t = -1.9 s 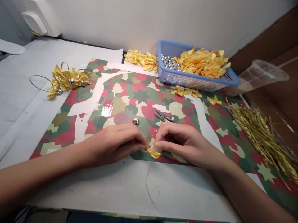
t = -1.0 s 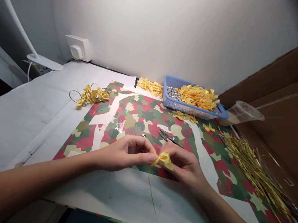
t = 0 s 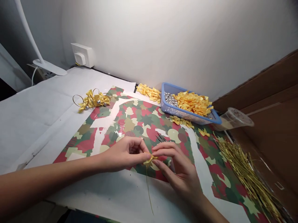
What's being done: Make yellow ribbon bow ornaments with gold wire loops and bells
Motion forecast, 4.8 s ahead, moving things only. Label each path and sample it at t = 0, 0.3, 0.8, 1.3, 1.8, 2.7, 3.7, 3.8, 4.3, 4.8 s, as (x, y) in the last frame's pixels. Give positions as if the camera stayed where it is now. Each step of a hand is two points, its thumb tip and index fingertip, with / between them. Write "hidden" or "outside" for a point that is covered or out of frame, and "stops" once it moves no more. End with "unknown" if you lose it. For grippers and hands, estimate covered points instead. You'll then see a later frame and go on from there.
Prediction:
yellow ribbon bow: (150, 160) (151, 161) (143, 135) (140, 141) (141, 149) (145, 150) (148, 149) stops
thin gold wire: (149, 189) (148, 190) (158, 160) (146, 164) (142, 170) (145, 166) (150, 171) (150, 171) (150, 172) (153, 171)
red and black thread snips: (162, 138) (162, 138) (162, 138) (162, 138) (162, 138) (162, 138) (168, 145) (167, 146) (173, 141) (174, 143)
left hand: (155, 155)/(147, 159) (152, 161)/(145, 162) (142, 139)/(138, 142) (137, 143)/(133, 146) (137, 144)/(133, 148) (140, 146)/(137, 150) (139, 147)/(139, 152) (139, 148)/(139, 153) (140, 145)/(139, 153) (139, 143)/(134, 154)
right hand: (156, 158)/(154, 156) (160, 161)/(156, 164) (197, 178)/(195, 180) (158, 181)/(160, 180) (150, 166)/(148, 163) (149, 163)/(150, 168) (164, 143)/(166, 143) (163, 146)/(166, 145) (171, 139)/(169, 143) (173, 141)/(163, 138)

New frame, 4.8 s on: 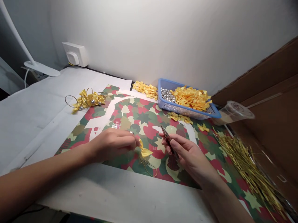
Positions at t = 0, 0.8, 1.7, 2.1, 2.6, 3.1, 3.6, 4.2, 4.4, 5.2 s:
yellow ribbon bow: (144, 150) (144, 154) (144, 155) (145, 152) (144, 141) (145, 157) (144, 161) (148, 156) stops
red and black thread snips: (169, 141) (158, 155) (158, 155) (164, 143) (162, 142) (160, 141) (160, 141) (163, 143) (163, 143) (172, 143)
left hand: (133, 143)/(129, 154) (134, 145)/(128, 155) (133, 146)/(128, 155) (134, 147)/(129, 154) (138, 143)/(133, 141) (136, 151)/(135, 162) (143, 159)/(136, 160) (141, 151)/(137, 157) (141, 151)/(137, 156) (140, 149)/(136, 155)
right hand: (169, 139)/(159, 136) (159, 157)/(153, 153) (159, 156)/(154, 153) (164, 146)/(161, 142) (161, 143)/(159, 140) (152, 158)/(147, 158) (157, 162)/(151, 168) (162, 143)/(164, 140) (161, 146)/(164, 144) (171, 135)/(171, 143)

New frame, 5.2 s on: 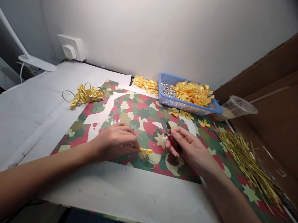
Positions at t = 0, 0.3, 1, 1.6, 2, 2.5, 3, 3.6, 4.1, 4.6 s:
yellow ribbon bow: (145, 151) (145, 151) (145, 151) (144, 153) (145, 154) (145, 154) (145, 152) (142, 137) (137, 130) (120, 115)
thin gold wire: (149, 165) (149, 165) (148, 165) (148, 165) (149, 165) (149, 165) (149, 164) (144, 160) (139, 151) (136, 137)
red and black thread snips: (172, 138) (174, 127) (160, 148) (158, 154) (158, 155) (158, 155) (168, 131) (166, 133) (155, 124) (155, 124)
left hand: (138, 144)/(135, 150) (138, 145)/(135, 150) (138, 146)/(137, 150) (138, 147)/(138, 153) (139, 148)/(139, 154) (138, 149)/(139, 154) (139, 145)/(136, 152) (136, 135)/(132, 139) (132, 132)/(129, 133) (118, 117)/(116, 119)
right hand: (170, 130)/(170, 138) (179, 126)/(173, 124) (161, 153)/(155, 149) (159, 157)/(154, 154) (159, 158)/(154, 154) (160, 156)/(154, 155) (167, 133)/(165, 130) (163, 135)/(159, 130) (131, 132)/(129, 130) (152, 129)/(156, 130)

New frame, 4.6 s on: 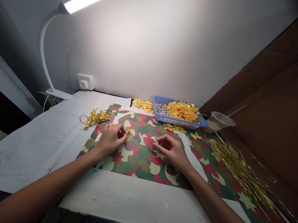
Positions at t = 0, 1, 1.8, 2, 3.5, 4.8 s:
thin gold wire: (141, 151) (143, 164) (143, 147) (143, 144) (144, 149) (144, 150)
small silver bell: (156, 143) (154, 147) (155, 145) (152, 148) (151, 153) (151, 152)
left hand: (125, 134)/(124, 135) (139, 158)/(136, 159) (140, 145)/(136, 149) (139, 141)/(136, 146) (140, 145)/(137, 149) (140, 145)/(137, 150)
right hand: (154, 143)/(157, 143) (153, 146)/(154, 144) (155, 146)/(154, 145) (153, 149)/(152, 148) (151, 155)/(151, 154) (152, 153)/(152, 154)

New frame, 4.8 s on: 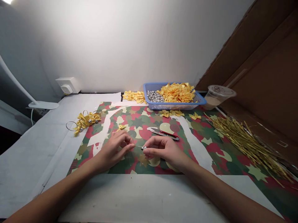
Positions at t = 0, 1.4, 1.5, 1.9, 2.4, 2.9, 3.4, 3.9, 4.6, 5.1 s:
thin gold wire: (137, 147) (134, 143) (135, 143) (134, 143) (133, 143) (135, 141) (137, 144) (140, 145) (139, 146) (139, 148)
small silver bell: (143, 148) (164, 115) (166, 105) hidden hidden hidden hidden hidden hidden hidden
small silver bell: hidden hidden hidden hidden (147, 91) (144, 141) (145, 146) (144, 143) (143, 149) (144, 151)
left hand: (132, 142)/(130, 148) (130, 140)/(128, 146) (130, 140)/(128, 146) (129, 141)/(128, 146) (128, 140)/(127, 146) (131, 140)/(129, 145) (134, 143)/(133, 149) (136, 145)/(138, 148) (133, 144)/(132, 148) (134, 145)/(133, 150)
right hand: (143, 150)/(145, 150) (161, 114)/(164, 115) (164, 105)/(166, 107) (149, 97)/(150, 96) (143, 91)/(144, 92) (142, 143)/(142, 138) (146, 148)/(140, 143) (145, 147)/(139, 141) (144, 152)/(144, 151) (145, 154)/(145, 154)

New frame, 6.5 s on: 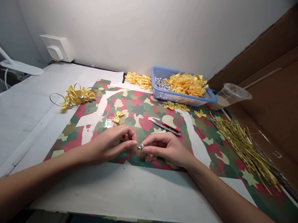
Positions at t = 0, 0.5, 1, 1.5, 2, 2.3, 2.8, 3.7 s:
yellow ribbon bow: (118, 117) (118, 117) (122, 137) (130, 139) (134, 147) (134, 151) (141, 148) (138, 134)
thin gold wire: (138, 144) (138, 141) (143, 136) (148, 143) (153, 146) (153, 149) (154, 154) (145, 153)
small silver bell: (141, 148) (139, 144) (131, 135) (130, 143) (128, 151) (130, 157) (138, 152) (136, 140)
left hand: (135, 141)/(132, 147) (138, 141)/(133, 149) (115, 112)/(111, 115) (130, 141)/(123, 137) (128, 148)/(132, 142) (131, 159)/(128, 150) (135, 147)/(134, 151) (133, 135)/(135, 136)
right hand: (143, 151)/(141, 151) (142, 147)/(142, 142) (153, 136)/(153, 139) (166, 138)/(167, 139) (180, 136)/(180, 137) (177, 139)/(178, 139) (184, 139)/(182, 141) (142, 138)/(141, 142)

